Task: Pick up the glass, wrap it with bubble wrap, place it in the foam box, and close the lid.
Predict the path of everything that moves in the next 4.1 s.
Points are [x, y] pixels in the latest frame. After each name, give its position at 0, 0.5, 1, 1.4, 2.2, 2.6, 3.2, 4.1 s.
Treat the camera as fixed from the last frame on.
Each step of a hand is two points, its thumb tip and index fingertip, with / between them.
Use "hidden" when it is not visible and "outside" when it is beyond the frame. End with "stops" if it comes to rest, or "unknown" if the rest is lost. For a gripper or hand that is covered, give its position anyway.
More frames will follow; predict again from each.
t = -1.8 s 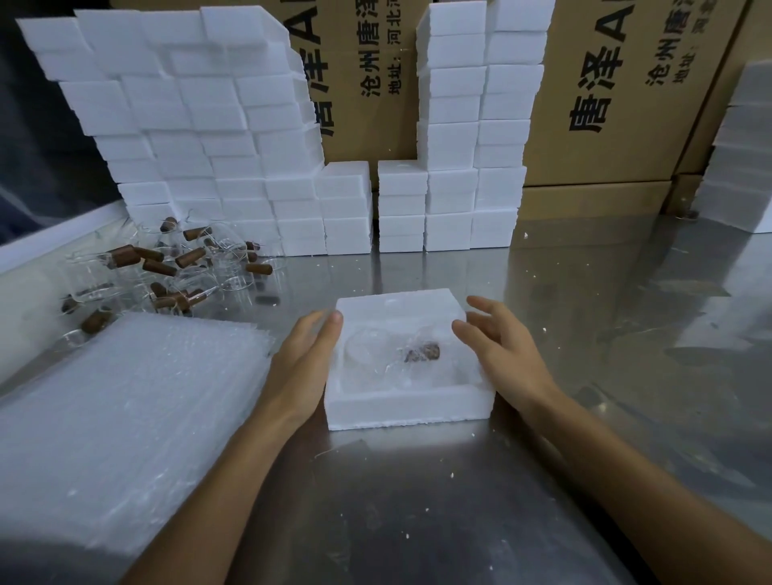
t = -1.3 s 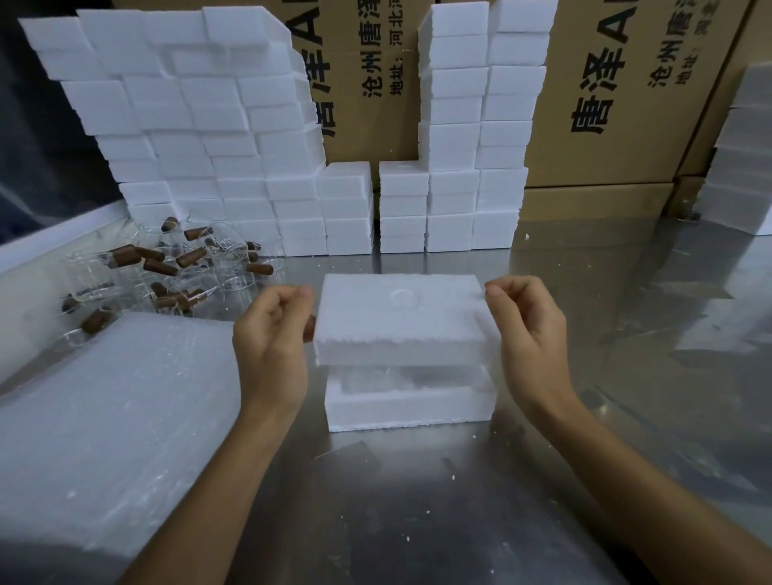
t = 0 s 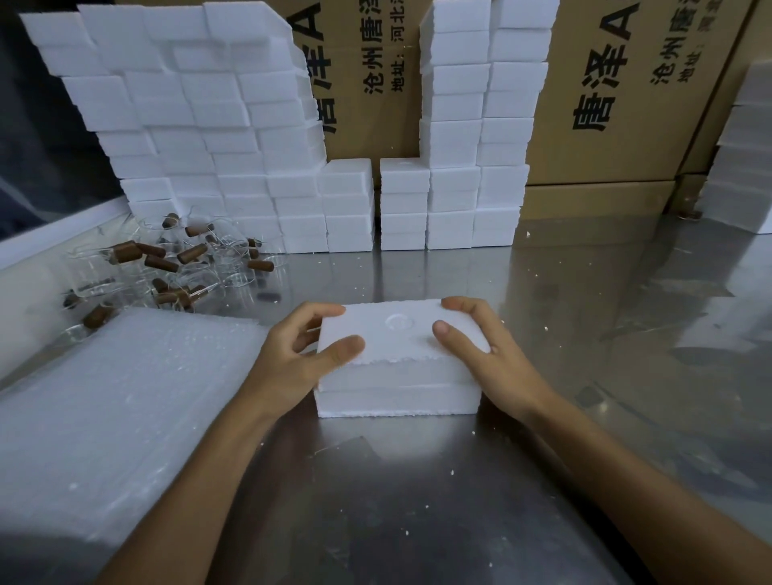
white foam box lid: [398, 339] [408, 341] [410, 348] [408, 345] [405, 328] [414, 319] [384, 329] [384, 329]
white foam box base: [398, 399] [409, 404] [409, 408] [409, 406] [400, 384] [405, 373] [388, 385] [383, 386]
left hand: [358, 343]/[348, 313] [364, 392]/[351, 319] [363, 407]/[352, 326] [359, 402]/[348, 326] [360, 372]/[336, 322] [367, 320]/[342, 308] [384, 311]/[327, 318] [383, 316]/[327, 323]
right hand: [435, 325]/[441, 305] [442, 385]/[448, 311] [456, 401]/[454, 318] [454, 396]/[450, 316] [437, 381]/[454, 312] [447, 375]/[468, 311] [410, 383]/[442, 318] [408, 389]/[447, 324]

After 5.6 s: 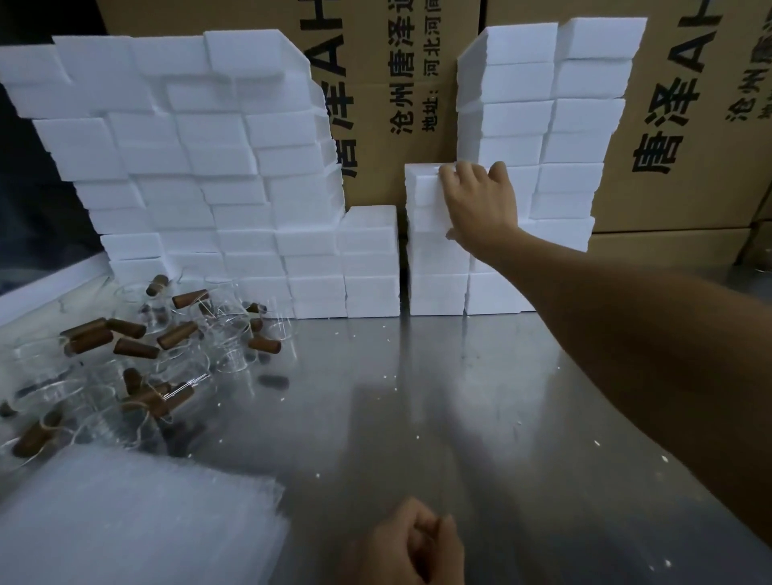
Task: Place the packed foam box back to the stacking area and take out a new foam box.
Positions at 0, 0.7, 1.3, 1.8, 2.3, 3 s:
white foam box base: [429, 220] [443, 210] stops
white foam box lid: [368, 229] [368, 229] [364, 229] hidden hidden [480, 491]
white foam box base: [370, 264] [370, 264] [362, 266] hidden hidden outside
left hand: [463, 546]/[454, 531] [468, 535]/[435, 548] [474, 541]/[445, 569] unknown
right hand: [456, 234]/[455, 174] [396, 248]/[409, 231] [369, 207]/[381, 235] unknown

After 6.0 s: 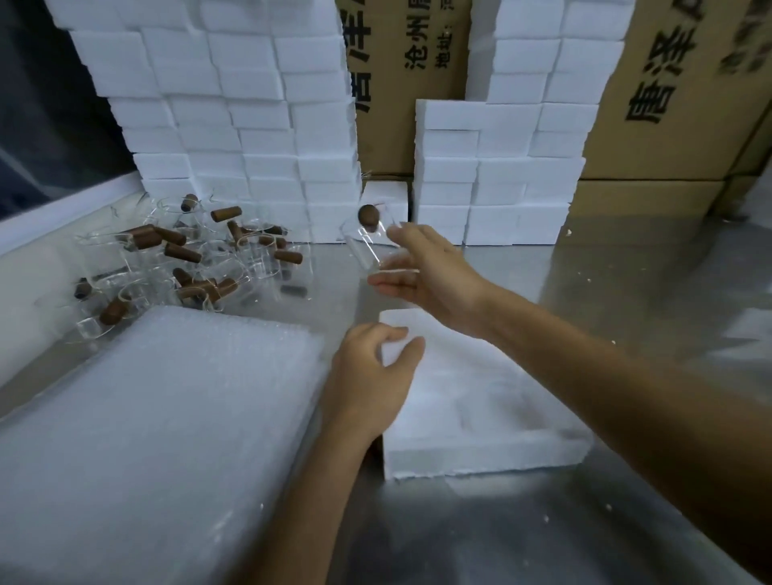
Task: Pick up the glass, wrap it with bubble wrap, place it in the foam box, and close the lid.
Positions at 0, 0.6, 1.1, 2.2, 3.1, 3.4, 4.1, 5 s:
glass cup with wooden handle: [373, 239] [521, 324] [508, 346] [538, 325] [603, 311] [602, 327] [622, 330] [572, 338]
clear bubble wrap pouch: [157, 434] [157, 434] [157, 434] [141, 380] [406, 317] [400, 299] [378, 267] [450, 271]
left hand: [419, 334]/[412, 334] [501, 351]/[465, 258] [482, 367]/[475, 283] [249, 349]/[235, 352] [411, 301]/[399, 364] [377, 330]/[399, 297] [398, 343]/[411, 247] [462, 389]/[524, 262]
right hand: [384, 231]/[381, 238] [511, 310]/[456, 305] [495, 364]/[509, 292] [517, 361]/[545, 301] [600, 297]/[547, 314] [596, 294]/[542, 327] [613, 298]/[528, 315] [551, 304]/[511, 282]

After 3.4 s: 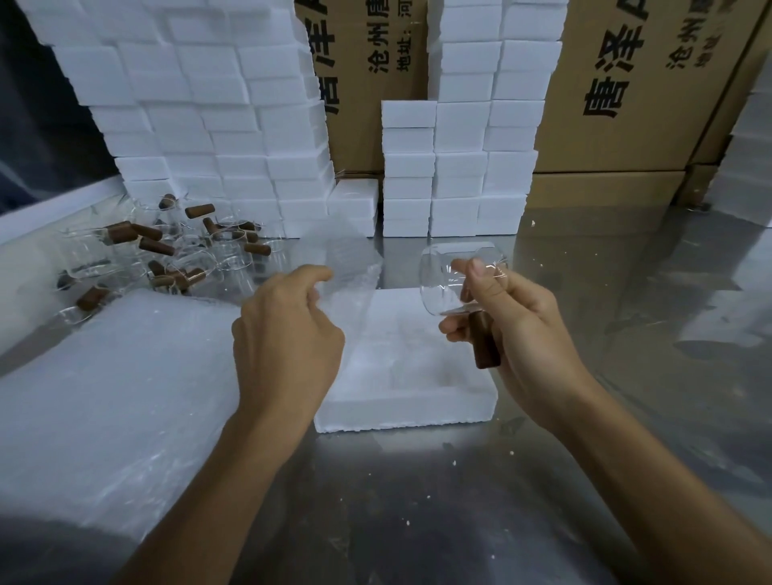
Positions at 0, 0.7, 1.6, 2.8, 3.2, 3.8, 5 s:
glass cup with wooden handle: [462, 281] [441, 275] [435, 293] [409, 320] [391, 331] [361, 318] [391, 323]
clear bubble wrap pouch: [338, 277] [313, 246] [376, 247] [416, 343] [433, 350] [408, 321] [404, 257]
left hand: [307, 301]/[328, 273] [324, 311]/[331, 226] [381, 351]/[419, 234] [357, 285]/[369, 280] [410, 321]/[395, 287] [381, 267]/[351, 266] [415, 316]/[404, 297]
right hand: [472, 258]/[449, 294] [470, 256]/[417, 278] [448, 271]/[418, 255] [429, 330]/[406, 308] unknown

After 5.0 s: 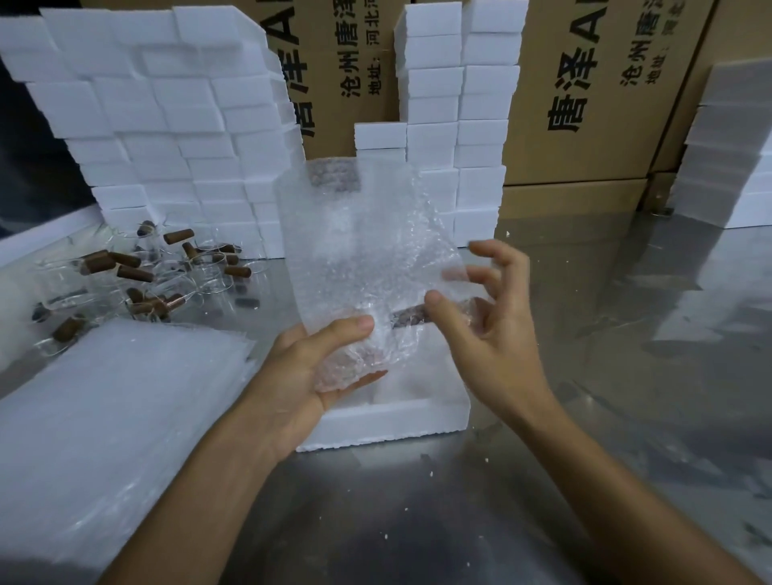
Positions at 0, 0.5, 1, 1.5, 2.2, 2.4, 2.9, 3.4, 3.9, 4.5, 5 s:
glass cup with wooden handle: [362, 340] [370, 353] [379, 352] [388, 353] [406, 358] [399, 344] [386, 345] [380, 356] [355, 349] [388, 348] [402, 356]
clear bubble wrap pouch: [368, 277] [368, 317] [375, 328] [376, 353] [406, 347] [398, 332] [386, 330] [380, 354] [353, 347] [387, 345] [406, 357]
left hand: [383, 333]/[375, 314] [384, 353]/[403, 306] [396, 361]/[415, 309] [366, 328]/[348, 295] [447, 384]/[381, 399] [438, 351]/[387, 334] [419, 370]/[403, 315] [420, 380]/[404, 338] [409, 365]/[371, 337] [362, 318]/[402, 321] [385, 338]/[406, 326]
right hand: [431, 293]/[461, 251] [415, 302]/[421, 349] [423, 296]/[464, 347] [422, 310]/[434, 366] [443, 294]/[456, 350] [444, 278]/[447, 333] [404, 323]/[389, 325] [388, 326]/[415, 386] [378, 329]/[365, 346] [372, 401]/[365, 361] [410, 375]/[373, 338]

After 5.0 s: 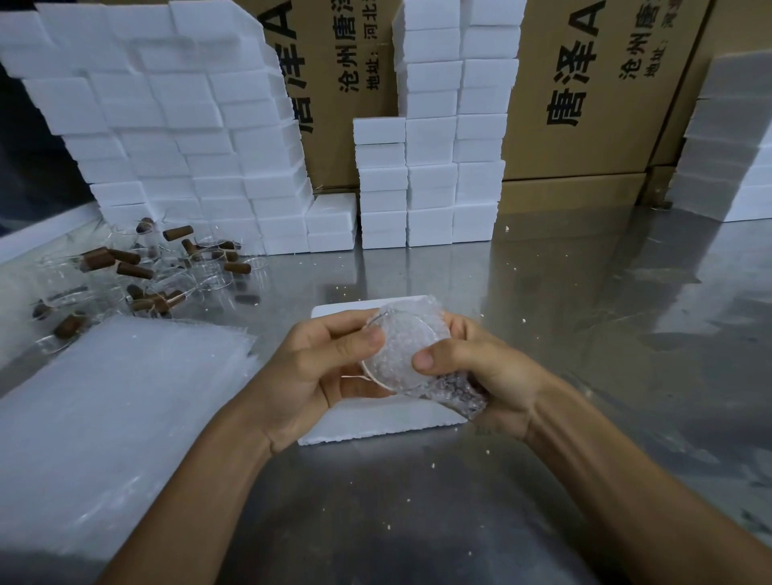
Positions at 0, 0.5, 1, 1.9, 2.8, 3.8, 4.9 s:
glass cup with wooden handle: [404, 349] [390, 314] [397, 336] [383, 308] [358, 333] [376, 350] [372, 354]
clear bubble wrap pouch: [408, 350] [395, 311] [402, 336] [389, 308] [364, 331] [382, 349] [378, 354]
left hand: [387, 331]/[407, 319] [379, 352]/[376, 294] [391, 373]/[382, 295] [376, 349]/[358, 275] [382, 368]/[351, 295] [398, 364]/[374, 311] [324, 318]/[316, 315]
right hand: [412, 368]/[375, 332] [395, 341]/[406, 286] [397, 382]/[406, 317] [423, 316]/[427, 295] [409, 326]/[411, 298] [427, 349]/[420, 329] [448, 325]/[464, 310]

